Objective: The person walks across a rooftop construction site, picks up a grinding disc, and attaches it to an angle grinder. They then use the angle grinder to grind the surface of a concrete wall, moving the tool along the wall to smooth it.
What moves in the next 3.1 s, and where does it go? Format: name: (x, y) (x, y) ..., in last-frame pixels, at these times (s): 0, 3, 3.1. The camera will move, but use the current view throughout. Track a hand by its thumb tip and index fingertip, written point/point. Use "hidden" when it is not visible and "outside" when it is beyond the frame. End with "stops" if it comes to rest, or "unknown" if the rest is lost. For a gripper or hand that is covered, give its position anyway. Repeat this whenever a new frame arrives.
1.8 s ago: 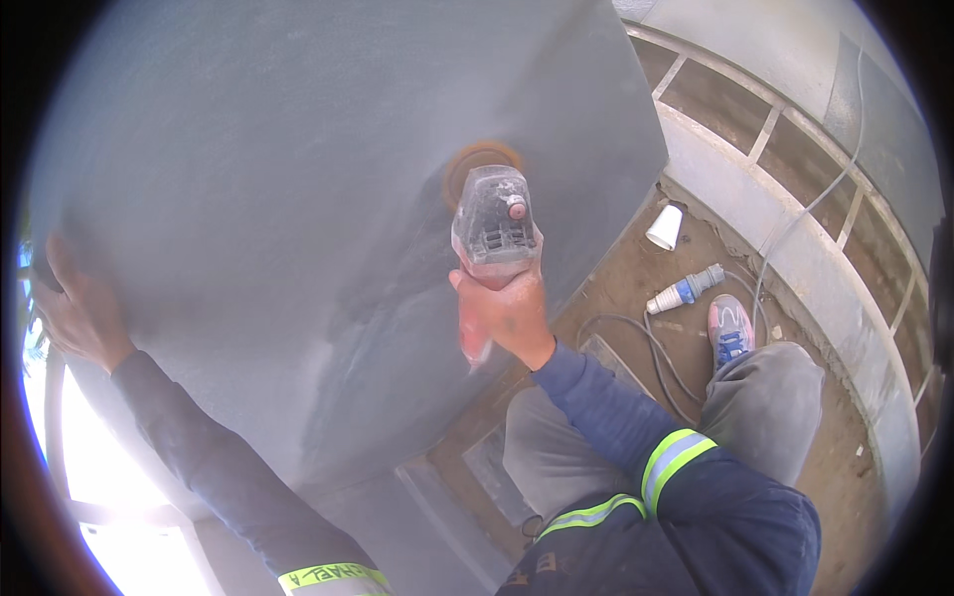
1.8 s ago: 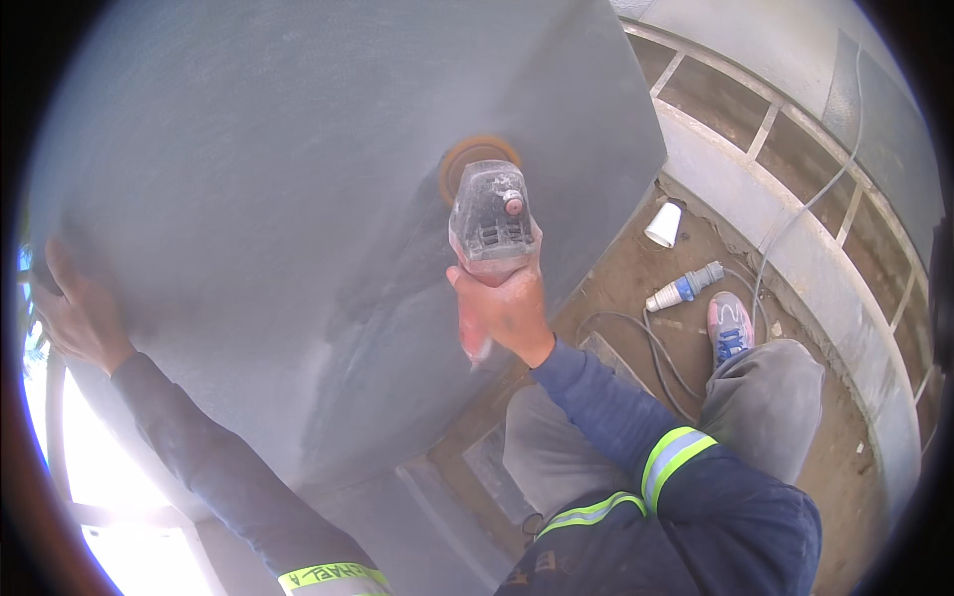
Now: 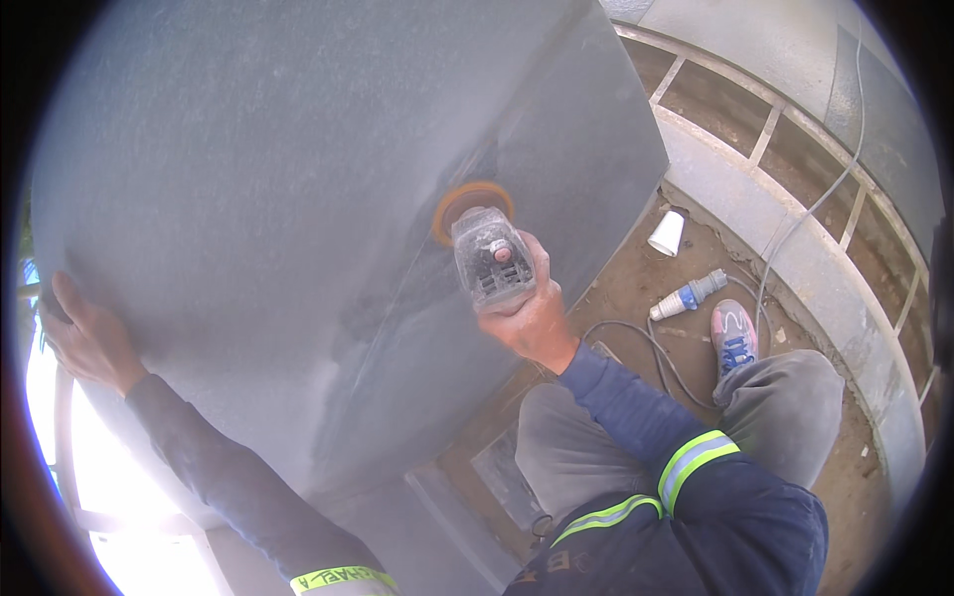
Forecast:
dusty angle grinder with orange disc: (489, 256) (523, 203) (521, 204)
right hand: (484, 297)/(524, 220) (509, 250)/(555, 182) (503, 253)/(549, 185)

